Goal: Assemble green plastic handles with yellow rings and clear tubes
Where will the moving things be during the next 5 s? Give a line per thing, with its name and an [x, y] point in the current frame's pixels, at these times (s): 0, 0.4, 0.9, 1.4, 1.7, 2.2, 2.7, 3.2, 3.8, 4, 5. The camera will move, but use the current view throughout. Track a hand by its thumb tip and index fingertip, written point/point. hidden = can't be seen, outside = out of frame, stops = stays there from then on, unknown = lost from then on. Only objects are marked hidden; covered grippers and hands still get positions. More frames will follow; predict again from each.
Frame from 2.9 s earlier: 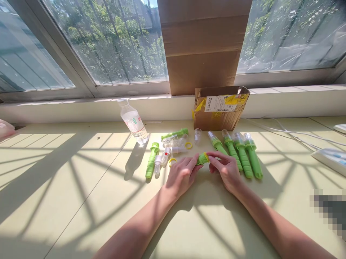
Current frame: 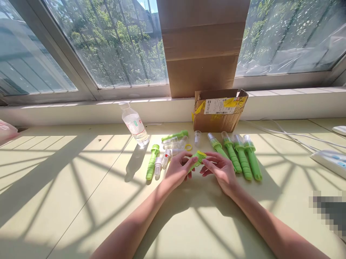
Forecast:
green plastic handle: [194, 164] [194, 168] [193, 173] [196, 171] [195, 171] [195, 168] [193, 167] [191, 172] [189, 174] [189, 174] [191, 172]
left hand: [199, 157]/[197, 159] [200, 157]/[198, 164] [201, 159]/[199, 167] [202, 160]/[199, 168] [201, 159]/[198, 167] [202, 161]/[198, 167] [207, 167]/[197, 163] [204, 166]/[197, 163] [201, 162]/[198, 168] [200, 162]/[199, 168] [203, 165]/[201, 163]
right hand: [205, 160]/[204, 156] [206, 161]/[209, 161] [206, 162]/[211, 163] [203, 164]/[211, 164] [201, 163]/[210, 165] [201, 164]/[209, 162] [201, 163]/[209, 162] [201, 162]/[208, 161] [201, 161]/[207, 160] [201, 161]/[207, 161] [204, 160]/[208, 158]

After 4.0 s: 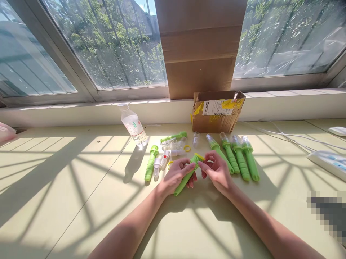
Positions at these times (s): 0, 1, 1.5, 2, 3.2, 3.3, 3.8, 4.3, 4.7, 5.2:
green plastic handle: [187, 175] [190, 173] [193, 166] [191, 168] [190, 169] [190, 169] [190, 169] [190, 169] [190, 167] [192, 164]
yellow ring: [199, 157] [202, 155] [206, 159] [203, 166] [202, 168] [202, 168] [202, 168] [201, 168] [201, 165] [203, 160]
left hand: [198, 163]/[197, 169] [201, 166]/[199, 164] [195, 168]/[195, 158] [190, 172]/[186, 175] [190, 172]/[183, 175] [189, 172]/[183, 175] [189, 171]/[184, 176] [188, 170]/[186, 174] [188, 168]/[186, 172] [195, 171]/[192, 171]
right hand: [199, 163]/[205, 162] [202, 161]/[207, 159] [208, 157]/[205, 157] [204, 163]/[199, 162] [203, 165]/[197, 166] [203, 165]/[197, 165] [203, 167]/[198, 164] [204, 167]/[197, 161] [203, 166]/[195, 160] [205, 161]/[200, 160]

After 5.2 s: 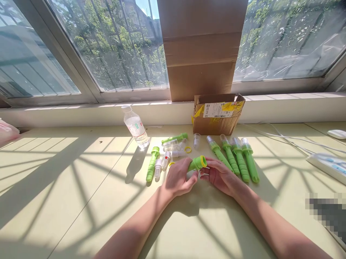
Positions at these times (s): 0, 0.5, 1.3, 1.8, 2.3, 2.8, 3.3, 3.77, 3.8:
left hand: [196, 172]/[193, 171] [196, 169]/[197, 167] [194, 168]/[195, 166] [195, 165]/[196, 158] [194, 166]/[197, 161] [195, 167]/[197, 161] [194, 167]/[196, 161] [195, 166]/[199, 156] [195, 166]/[199, 156]
right hand: [206, 162]/[201, 161] [209, 161]/[206, 158] [208, 163]/[204, 158] [209, 161]/[205, 155] stops

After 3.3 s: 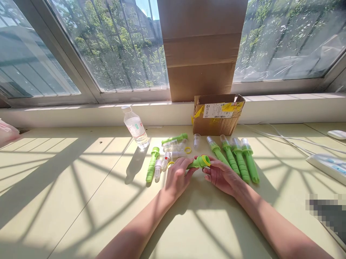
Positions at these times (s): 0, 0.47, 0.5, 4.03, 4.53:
left hand: [194, 167]/[196, 162] [195, 166]/[200, 157] [195, 166]/[199, 157] [223, 218]/[218, 225] [189, 169]/[187, 161]

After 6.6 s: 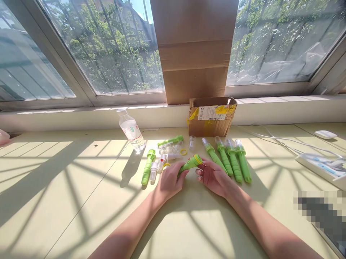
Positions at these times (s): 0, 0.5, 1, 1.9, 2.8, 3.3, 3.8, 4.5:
left hand: [186, 171]/[187, 167] [187, 171]/[187, 169] [186, 172]/[186, 166] [182, 166]/[171, 179] [189, 173]/[192, 163] [190, 173]/[192, 164] [190, 170]/[193, 168] [190, 172]/[191, 168]

